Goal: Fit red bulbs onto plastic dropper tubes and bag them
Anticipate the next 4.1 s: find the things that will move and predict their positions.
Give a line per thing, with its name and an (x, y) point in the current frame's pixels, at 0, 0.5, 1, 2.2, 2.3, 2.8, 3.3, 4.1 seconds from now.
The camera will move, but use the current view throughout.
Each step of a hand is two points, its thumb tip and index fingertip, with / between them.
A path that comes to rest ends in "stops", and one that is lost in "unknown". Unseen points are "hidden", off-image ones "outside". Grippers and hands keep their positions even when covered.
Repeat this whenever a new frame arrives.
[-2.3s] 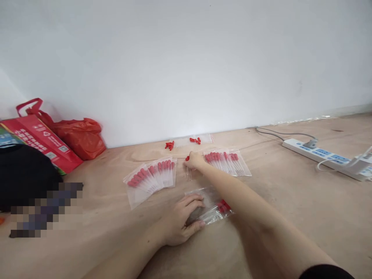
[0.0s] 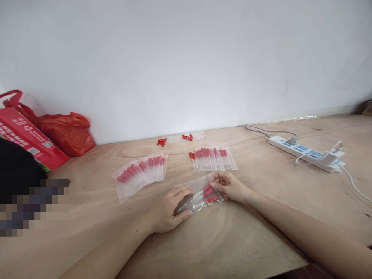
dropper with red bulb: (195, 162) (195, 162) (203, 153) (203, 189) (202, 191) hidden hidden hidden
dropper with red bulb: (192, 162) (192, 162) (192, 162) (192, 162) (192, 162) (192, 162) (190, 159) (220, 171)
right hand: (209, 186)/(211, 187) (197, 158)/(197, 157) (202, 152)/(201, 144) (210, 182)/(212, 183) (208, 185)/(210, 189) (206, 164)/(206, 163) (187, 152)/(187, 143) (223, 167)/(227, 164)

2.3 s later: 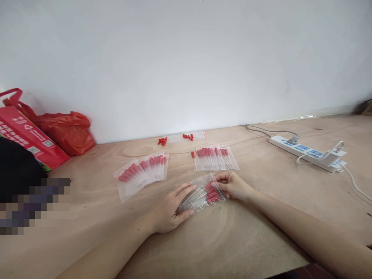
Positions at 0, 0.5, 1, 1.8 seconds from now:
dropper with red bulb: (194, 161) (194, 161) (192, 158) (222, 170)
left hand: (191, 212)/(196, 188) (191, 212)/(201, 199) (191, 214)/(200, 200) (191, 212)/(197, 187)
right hand: (210, 184)/(211, 188) (207, 163)/(207, 162) (188, 152)/(189, 143) (224, 167)/(229, 163)

